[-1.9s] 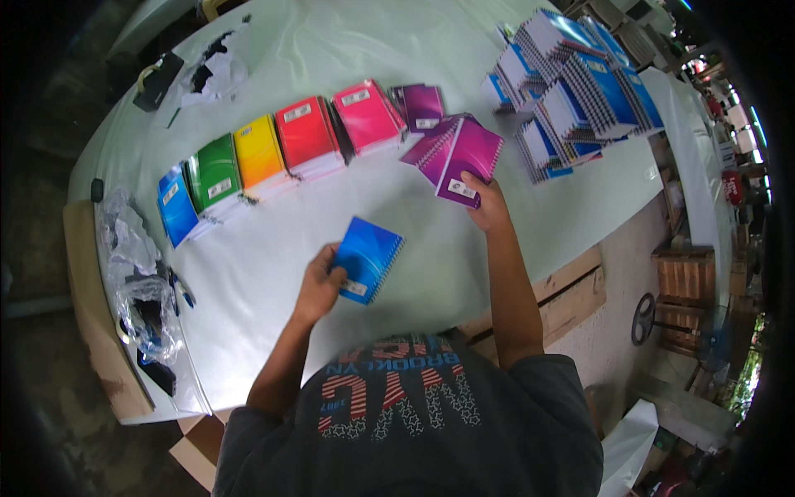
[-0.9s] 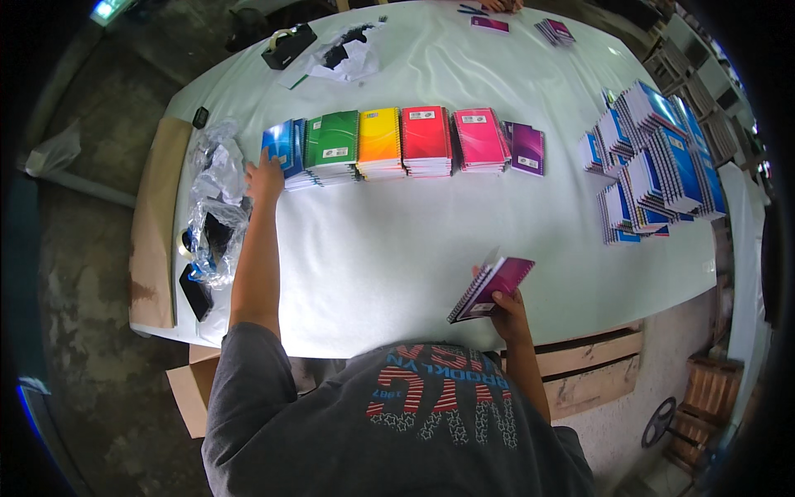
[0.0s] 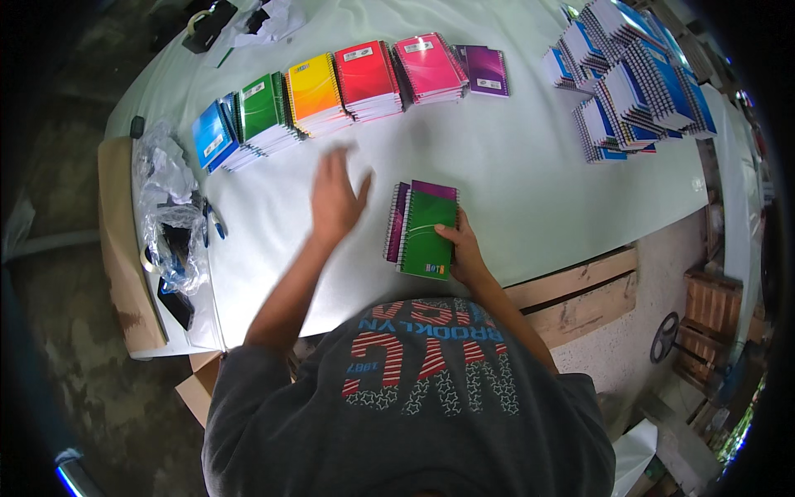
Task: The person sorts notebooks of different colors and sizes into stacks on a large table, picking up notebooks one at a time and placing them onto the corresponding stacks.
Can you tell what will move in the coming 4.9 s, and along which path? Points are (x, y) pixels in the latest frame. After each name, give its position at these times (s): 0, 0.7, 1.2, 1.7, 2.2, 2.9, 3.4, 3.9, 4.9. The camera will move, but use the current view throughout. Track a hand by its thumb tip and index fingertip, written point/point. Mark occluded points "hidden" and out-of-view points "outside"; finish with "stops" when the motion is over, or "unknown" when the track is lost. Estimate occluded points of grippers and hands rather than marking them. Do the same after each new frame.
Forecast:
bundle of spiral notebooks with purple covers at its base: (417, 226) (424, 213) (419, 217) (427, 222) (422, 219) (424, 219) (391, 239) (397, 236) (402, 233)
green spiral notebook: (429, 235) (427, 220) (403, 234) (415, 263) (414, 262) (401, 256) hidden hidden hidden
yellow spiral notebook: (313, 87) (294, 73) (432, 216) (451, 208) (456, 203) hidden hidden hidden hidden
red spiral notebook: (365, 72) (365, 72) (359, 67) (423, 214) (422, 215) (409, 201) hidden hidden hidden
pink spiral notebook: (430, 63) (430, 63) (430, 63) (430, 63) (449, 70) (432, 222) hidden hidden hidden
red spiral notebook: hidden hidden hidden (401, 63) (401, 63) (403, 87) hidden hidden hidden
left hand: (371, 178)/(350, 151) (305, 116)/(307, 99) (374, 105)/(372, 73) (421, 212)/(430, 190) (432, 97)/(437, 83) (361, 118)/(360, 121) (389, 253)/(372, 205) unknown
right hand: (439, 221)/(438, 205) (447, 214)/(435, 201) (433, 228)/(427, 209) (432, 218)/(425, 207) (445, 211)/(427, 204) (444, 219)/(429, 205) (400, 252)/(418, 206) (400, 253)/(411, 219) (402, 254)/(429, 212)

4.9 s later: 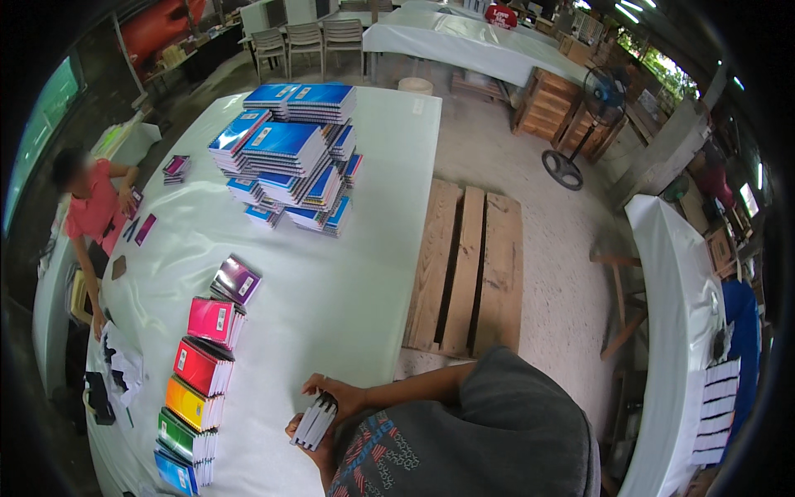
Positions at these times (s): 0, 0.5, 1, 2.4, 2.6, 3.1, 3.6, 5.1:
bundle of spiral notebooks with purple covers at its base: (314, 420) (326, 421) (319, 407) (310, 405) stops
red spiral notebook: hidden hidden (306, 425) (298, 413) (301, 410) (279, 416) (280, 402) hidden
yellow spiral notebook: (185, 403) (185, 403) (185, 403) (186, 403) (180, 396) (320, 407) (319, 403) hidden
left hand: (323, 421)/(298, 416) (337, 424)/(321, 417) (330, 421)/(305, 413) (190, 414)/(187, 411) (192, 427)/(182, 416) (195, 440)/(177, 430) (193, 448)/(184, 441) (329, 415)/(299, 406)
right hand: (326, 430)/(306, 396) (335, 427)/(312, 406) (329, 415)/(310, 398) (317, 391)/(308, 397) (313, 380)/(305, 394) (324, 397)/(312, 403) (319, 395)/(306, 402) (322, 423)/(301, 393)

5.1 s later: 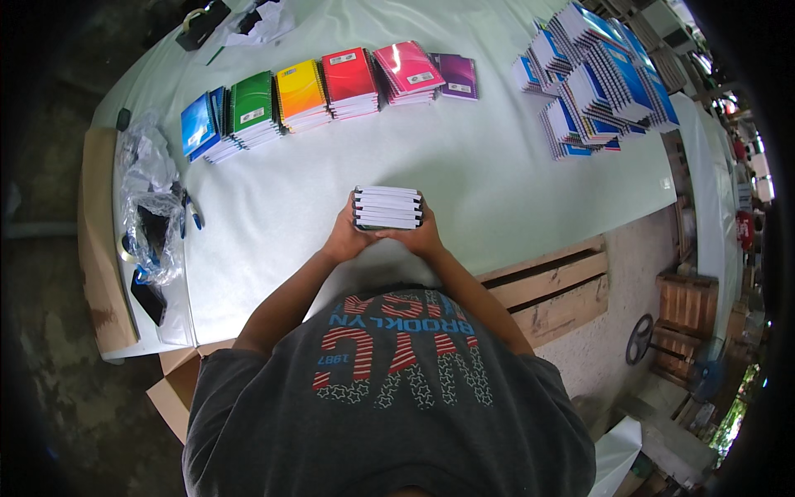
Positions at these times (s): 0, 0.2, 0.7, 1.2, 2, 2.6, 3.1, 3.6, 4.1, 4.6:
bundle of spiral notebooks with purple covers at its base: (388, 209) (388, 226) (393, 218) (388, 213) (394, 216) (384, 218) (386, 232) (393, 245) (399, 235) (427, 215)
blue spiral notebook: (197, 124) (197, 124) (200, 116) (190, 125) (394, 219) hidden hidden hidden (398, 252) (425, 215)
left hand: (386, 235)/(376, 200) (388, 243)/(376, 206) (216, 150)/(202, 133) (202, 140)/(197, 126) (378, 232)/(361, 191) (385, 249)/(374, 211) (388, 255)/(380, 217) (391, 255)/(381, 222) (394, 264)/(390, 229) (395, 229)/(392, 207)
right hand: (379, 233)/(395, 196) (389, 244)/(397, 200) (397, 224)/(389, 210) (380, 211)/(372, 199) (399, 227)/(395, 197) (378, 247)/(396, 200) (384, 251)/(401, 209) (391, 258)/(405, 218) (400, 263)/(412, 220) (427, 233)/(433, 202)

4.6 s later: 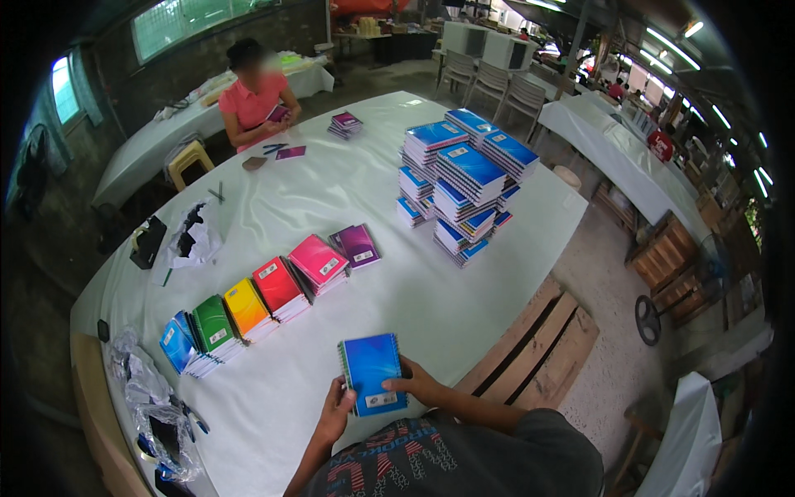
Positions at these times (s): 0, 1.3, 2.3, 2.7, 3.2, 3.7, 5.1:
bundle of spiral notebooks with purple covers at its base: (373, 374) (407, 257) (405, 245) stops
blue spiral notebook: (373, 374) (408, 252) (407, 241) stops
second bundle of spiral notebooks with purple covers at its base: (355, 246) (355, 246) (355, 246) (355, 246) (355, 246) (347, 245) (352, 376)
left hand: (358, 393)/(351, 377) (361, 406)/(358, 403) (357, 404)/(356, 401) (356, 404)/(355, 401) (359, 405)/(356, 403) (361, 407)/(359, 405) (347, 387)/(317, 370)
right hand: (383, 386)/(380, 359) (409, 256)/(408, 259) (401, 242)/(407, 258) (408, 268)/(427, 269) (359, 250)/(361, 240) (345, 245)/(366, 231) (371, 361)/(375, 335)

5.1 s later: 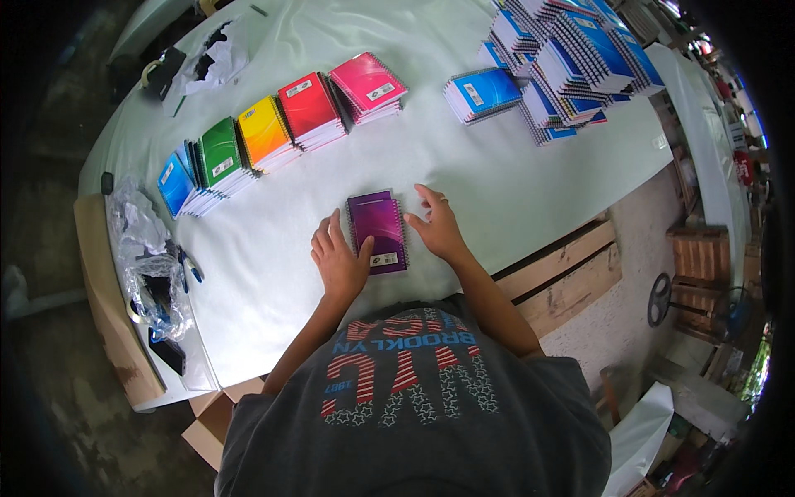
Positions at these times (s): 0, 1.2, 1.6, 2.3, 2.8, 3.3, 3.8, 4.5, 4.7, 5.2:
second bundle of spiral notebooks with purple covers at its base: (378, 232) (366, 219) (375, 220) (335, 208) (335, 208) (335, 208) (335, 208) (335, 208) (335, 208) hidden
pink spiral notebook: (368, 82) (368, 82) (368, 82) (368, 82) (352, 76) (380, 60) (424, 186) (366, 214) stops
pink spiral notebook: hidden hidden hidden hidden hidden (351, 79) (360, 218) (381, 264) stops
red spiral notebook: (307, 104) (307, 104) (307, 104) (307, 104) (307, 104) (307, 104) (307, 104) (312, 97) (300, 83) (362, 231)
red spiral notebook: hidden hidden hidden hidden hidden hidden hidden hidden (307, 101) (400, 191)
left hand: (368, 242)/(336, 216) (369, 248)/(350, 226) unknown
right hand: (404, 216)/(416, 187) (392, 203)/(394, 191) (392, 202)/(394, 192) (386, 120)/(391, 107) (354, 103)/(384, 69) (370, 74)/(378, 69) (432, 184)/(422, 178) (356, 117)/(365, 112) (350, 74)/(343, 88) (423, 192)/(419, 165)

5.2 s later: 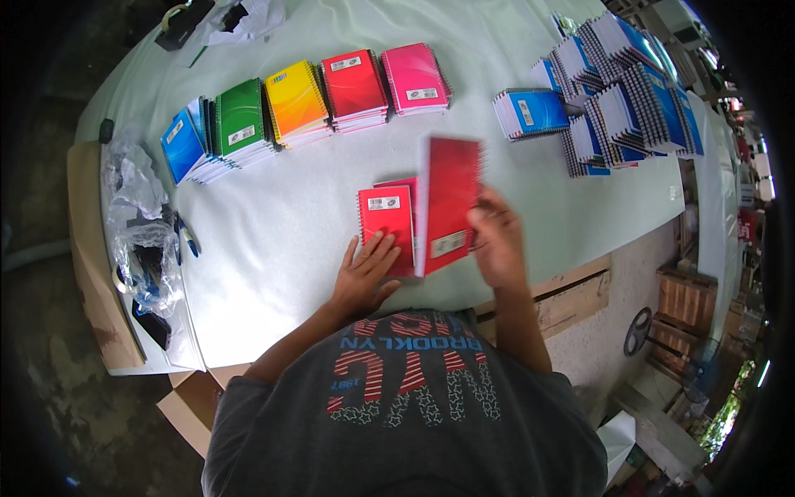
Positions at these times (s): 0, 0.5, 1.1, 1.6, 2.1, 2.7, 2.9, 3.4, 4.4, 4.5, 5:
second bundle of spiral notebooks with purple covers at its base: hidden hidden hidden (395, 230) (413, 257) (395, 219) (404, 228) (401, 229) (381, 254) (382, 258) (392, 239)
red spiral notebook: (386, 229) (371, 227) (366, 218) (362, 210) hidden hidden hidden hidden hidden hidden hidden
red spiral notebook: (448, 205) (404, 217) (404, 217) (402, 180) hidden hidden hidden hidden hidden hidden hidden
yellow spiral notebook: (296, 99) (300, 89) (467, 214) (400, 230) (392, 234) (381, 240) (404, 234) (401, 229) (392, 206) (394, 210) hidden
yellow spiral notebook: hidden hidden (403, 199) (372, 225) hidden hidden hidden hidden hidden hidden hidden
green spiral notebook: (240, 117) (240, 117) (240, 117) (240, 117) (240, 117) (240, 117) (240, 117) (333, 158) (356, 269) (354, 267) hidden
blue spiral notebook: (181, 145) (181, 145) (181, 145) (181, 145) (181, 145) (181, 145) (181, 145) (181, 145) (390, 256) (389, 258) hidden
left hand: (386, 270)/(392, 244) (315, 119)/(312, 98) (381, 235)/(412, 220) (367, 235)/(344, 211) (410, 271)/(385, 215) (403, 236)/(381, 202) (390, 210)/(368, 183) (307, 196)/(309, 182) (340, 233)/(349, 225) (344, 227)/(348, 205) (400, 261)/(368, 205)
right hand: (472, 212)/(471, 181) (433, 235)/(446, 207) (496, 199)/(470, 175) (430, 236)/(442, 205) (420, 260)/(443, 194) (391, 234)/(408, 194) (414, 222)/(408, 197) (413, 214)/(401, 207) (407, 224)/(384, 223) (399, 243)/(382, 220) (388, 263)/(406, 200)

